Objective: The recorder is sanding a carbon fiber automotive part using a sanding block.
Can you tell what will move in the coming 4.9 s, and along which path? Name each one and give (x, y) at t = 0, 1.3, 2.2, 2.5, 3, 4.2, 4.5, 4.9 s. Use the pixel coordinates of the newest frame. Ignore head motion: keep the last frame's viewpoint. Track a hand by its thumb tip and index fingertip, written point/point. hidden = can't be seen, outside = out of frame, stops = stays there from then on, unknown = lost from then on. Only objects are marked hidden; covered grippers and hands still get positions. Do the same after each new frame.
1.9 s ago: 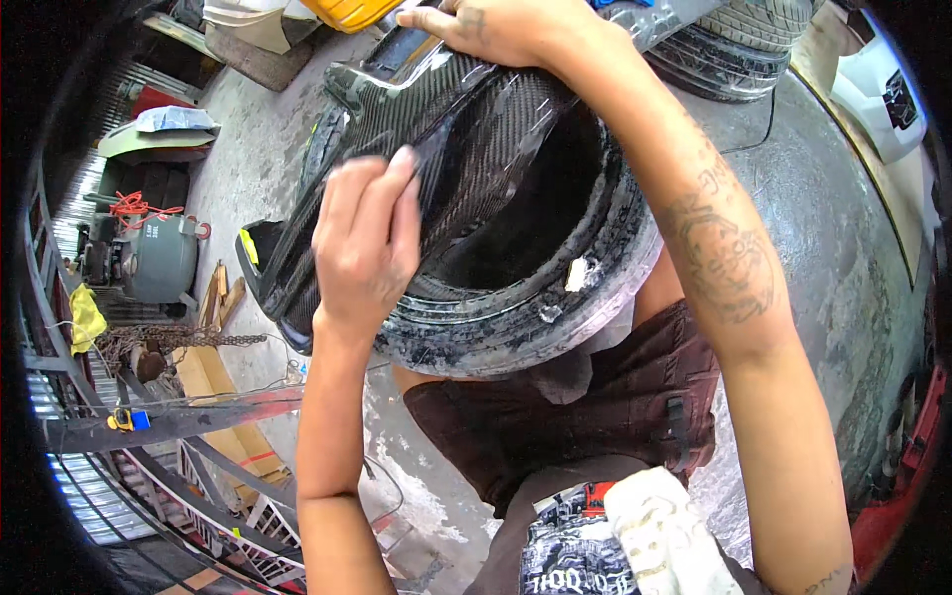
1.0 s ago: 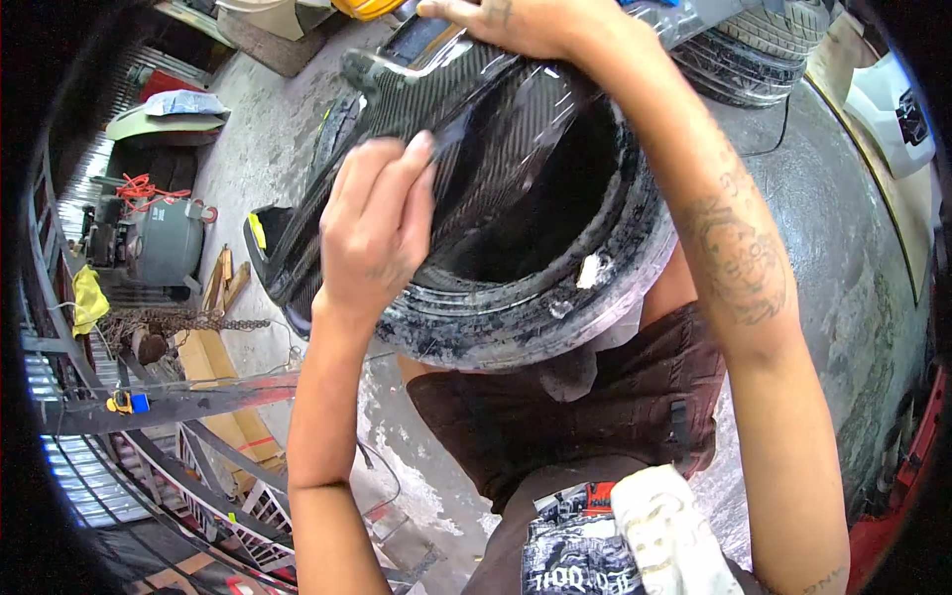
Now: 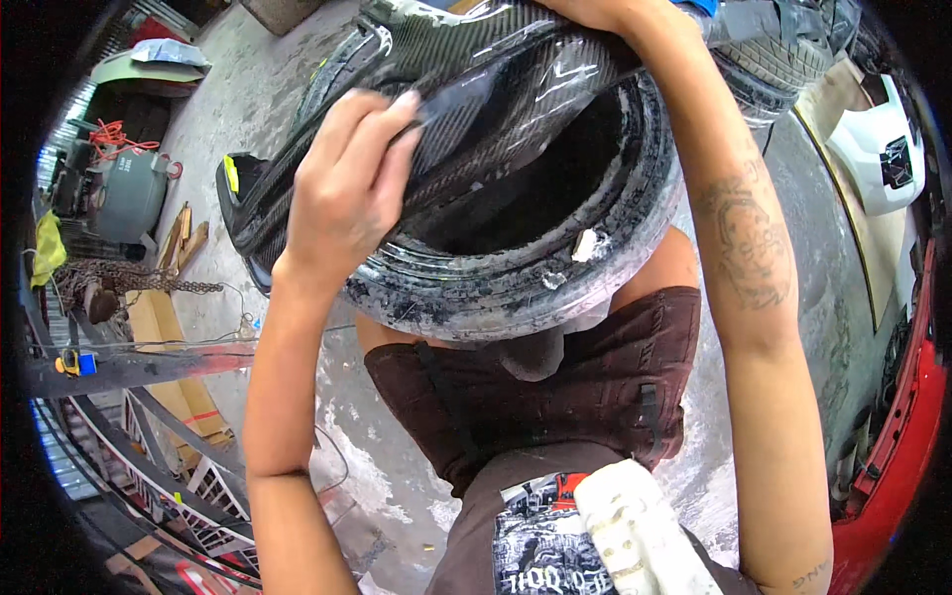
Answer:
black and yellow sanding block wrapped in sandpaper: (403, 126) (431, 109) (393, 150) (430, 121) (407, 139) (400, 142) (399, 150) (417, 125)
left hand: (420, 121)/(430, 87) (429, 115)/(443, 85) (394, 143)/(408, 114) (421, 126)/(437, 97) (415, 121)/(433, 91) (413, 131)/(411, 116) (414, 131)/(413, 122) (424, 126)/(426, 116)

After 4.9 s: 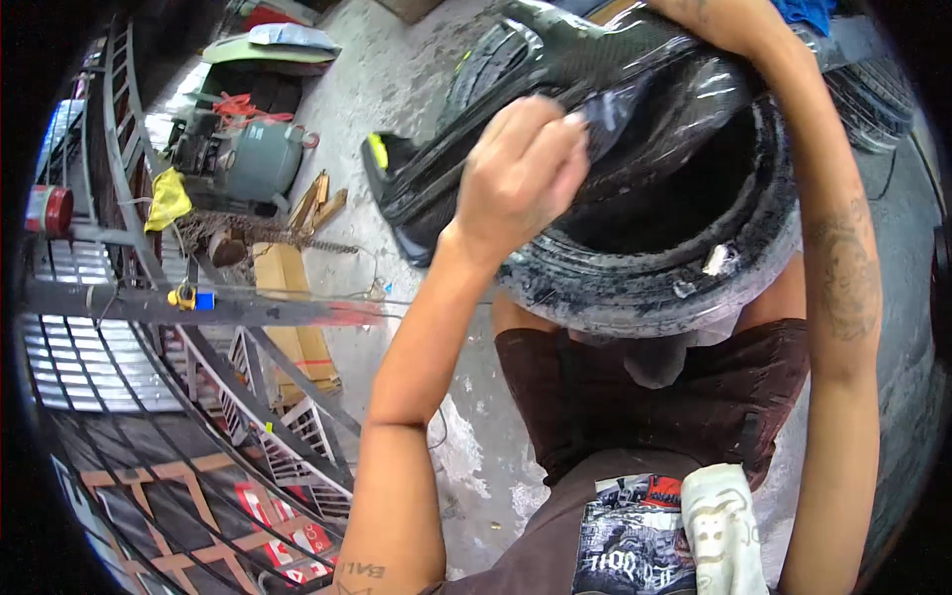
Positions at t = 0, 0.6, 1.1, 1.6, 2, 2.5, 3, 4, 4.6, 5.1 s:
black and yellow sanding block wrapped in sandpaper: (570, 131) (592, 113) (540, 167) (543, 162) (596, 119) (573, 131) (550, 157) (558, 144) (546, 161) (544, 160)
left hand: (575, 131)/(578, 124) (584, 130)/(582, 130) (553, 145)/(553, 138) (563, 137)/(560, 134) (589, 118)/(591, 111) (583, 123)/(581, 116) (559, 139)/(560, 131) (562, 136)/(569, 117) (558, 136)/(564, 120) (560, 141)/(562, 131)
right hand: outside outside outside outside outside outside (588, 3)/(645, 2) outside stops

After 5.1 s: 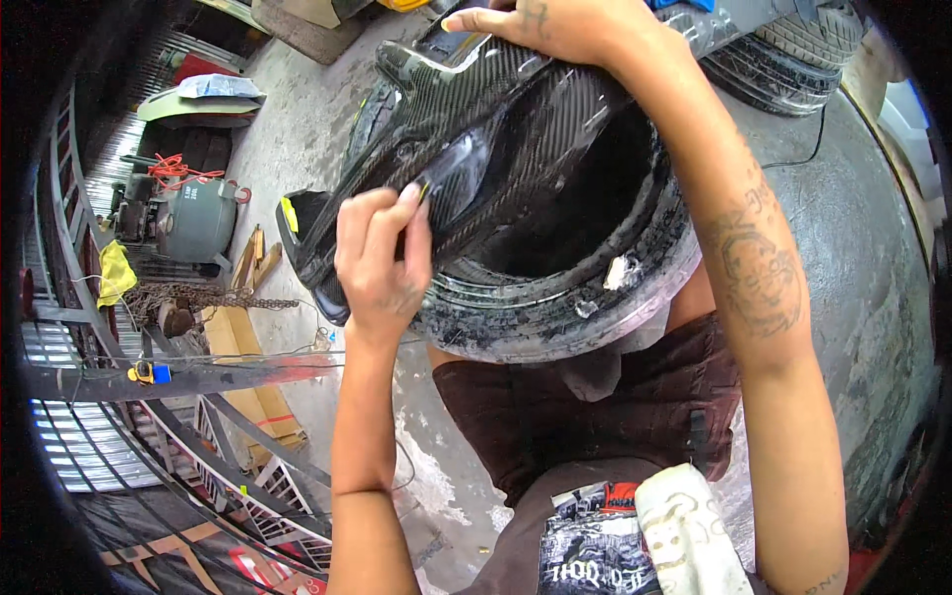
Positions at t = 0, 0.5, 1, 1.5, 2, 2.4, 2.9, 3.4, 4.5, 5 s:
black and yellow sanding block wrapped in sandpaper: (412, 216) (382, 235) (420, 199) (433, 181) (360, 249) (409, 213) (409, 217) (489, 141) (351, 267) (437, 339)
left hand: (428, 192)/(424, 185) (396, 213)/(380, 199) (428, 183)/(424, 175) (437, 172)/(435, 160) (382, 222)/(360, 214) (422, 192)/(419, 181) (423, 191)/(424, 175) (474, 143)/(470, 127) (315, 250)/(307, 240) (421, 343)/(401, 303)
right hand: (459, 24)/(522, 8) (458, 22)/(508, 4) (448, 18)/outside (453, 20)/outside (460, 20)/(522, 4) (458, 23)/(517, 13) (456, 29)/(517, 6) (457, 20)/(506, 4) (482, 112)/(430, 53) (538, 328)/(529, 275)

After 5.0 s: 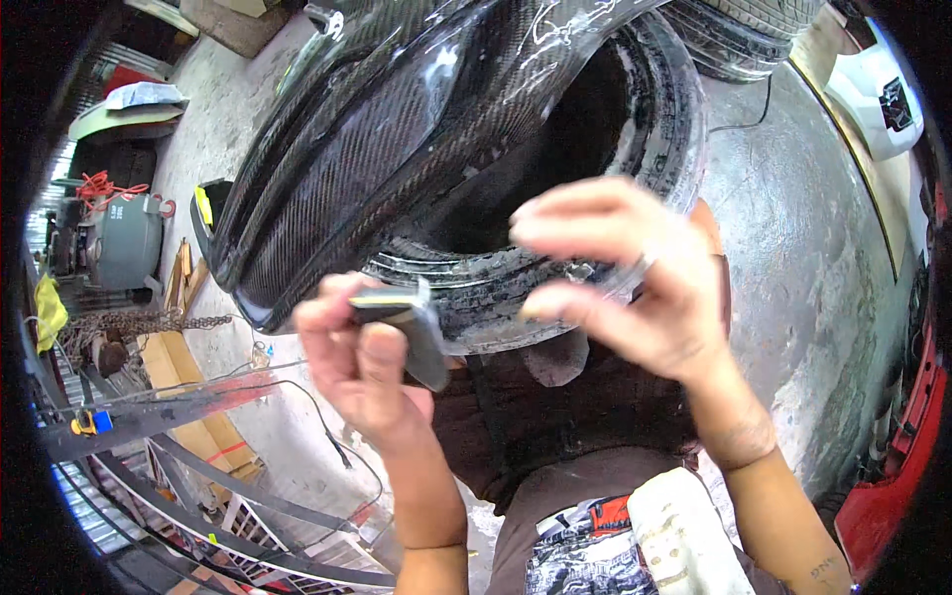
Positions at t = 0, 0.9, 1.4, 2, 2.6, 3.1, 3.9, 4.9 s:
black and yellow sanding block wrapped in sandpaper: (399, 330) (468, 355) (438, 367) (460, 342) (441, 336) (453, 365) (445, 377) (482, 341)
left hand: (379, 338)/(343, 288) (457, 349)/(407, 302) (419, 361)/(373, 323) (450, 346)/(393, 298) (423, 325)/(393, 280) (435, 350)/(406, 310) (420, 363)/(395, 321) (420, 329)/(410, 284)
right hand: (538, 298)/(527, 223) (433, 36)/outside (494, 5)/outside (510, 325)/(479, 245) (434, 142)/(386, 76) (405, 202)/(355, 136) (523, 287)/(468, 191) (519, 328)/(522, 314)

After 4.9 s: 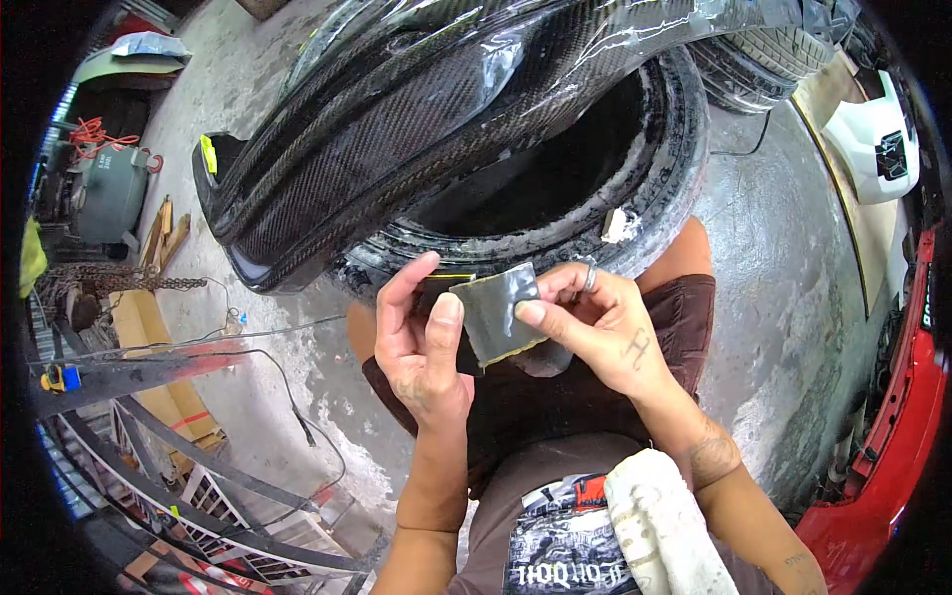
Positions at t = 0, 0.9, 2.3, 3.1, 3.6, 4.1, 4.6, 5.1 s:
black and yellow sanding block wrapped in sandpaper: (488, 315) (484, 307) (487, 331) (478, 342) (490, 317) (501, 332) (491, 334) (489, 334)
left hand: (431, 298)/(422, 255) (462, 291)/(437, 249) (459, 299)/(446, 262) (458, 335)/(429, 272) (487, 308)/(451, 258) (478, 316)/(465, 257) (463, 317)/(452, 273) (456, 314)/(455, 269)
right hand: (526, 306)/(526, 295) (533, 313)/(527, 280) (522, 318)/(519, 315) (518, 312)/(507, 298) (520, 318)/(516, 274) (518, 317)/(509, 282) (509, 319)/(496, 282) (509, 314)/(498, 283)

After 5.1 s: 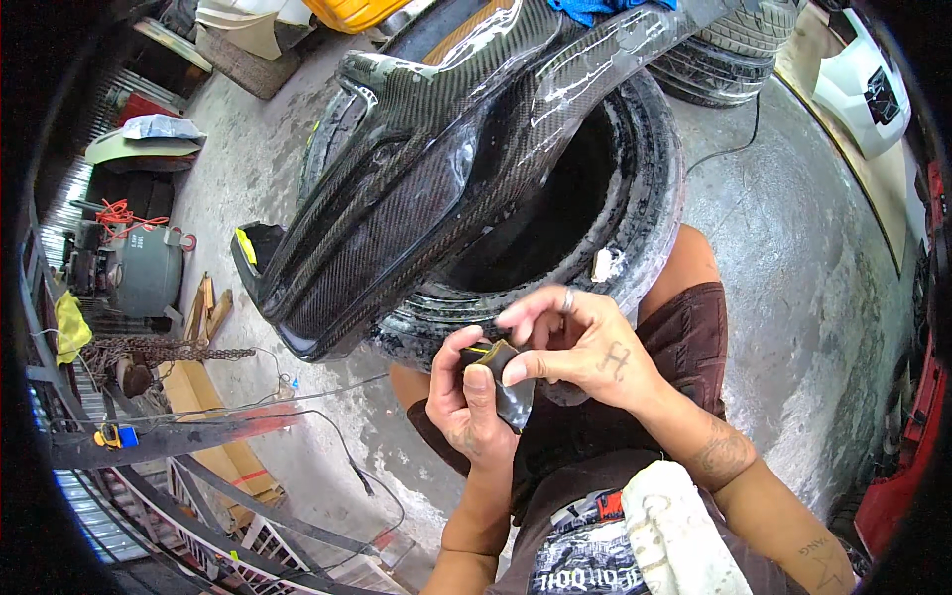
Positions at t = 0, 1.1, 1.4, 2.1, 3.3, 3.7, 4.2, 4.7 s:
black and yellow sanding block wrapped in sandpaper: (498, 379) (384, 271) (409, 200) (398, 214) (421, 179) (398, 217) (402, 204) (372, 248)
left hand: (468, 366)/(467, 328) (389, 270)/(367, 245) (401, 207)/(404, 177) (402, 207)/(407, 182) (416, 184)/(425, 165) (403, 198)/(412, 177) (405, 196)/(415, 172) (385, 226)/(375, 207)
right hand: (509, 361)/(500, 336) (574, 87)/(577, 38) (455, 4)/outside outside/(501, 7) outside/(497, 0) (456, 3)/(499, 6) outside/(497, 0) outside/(514, 2)

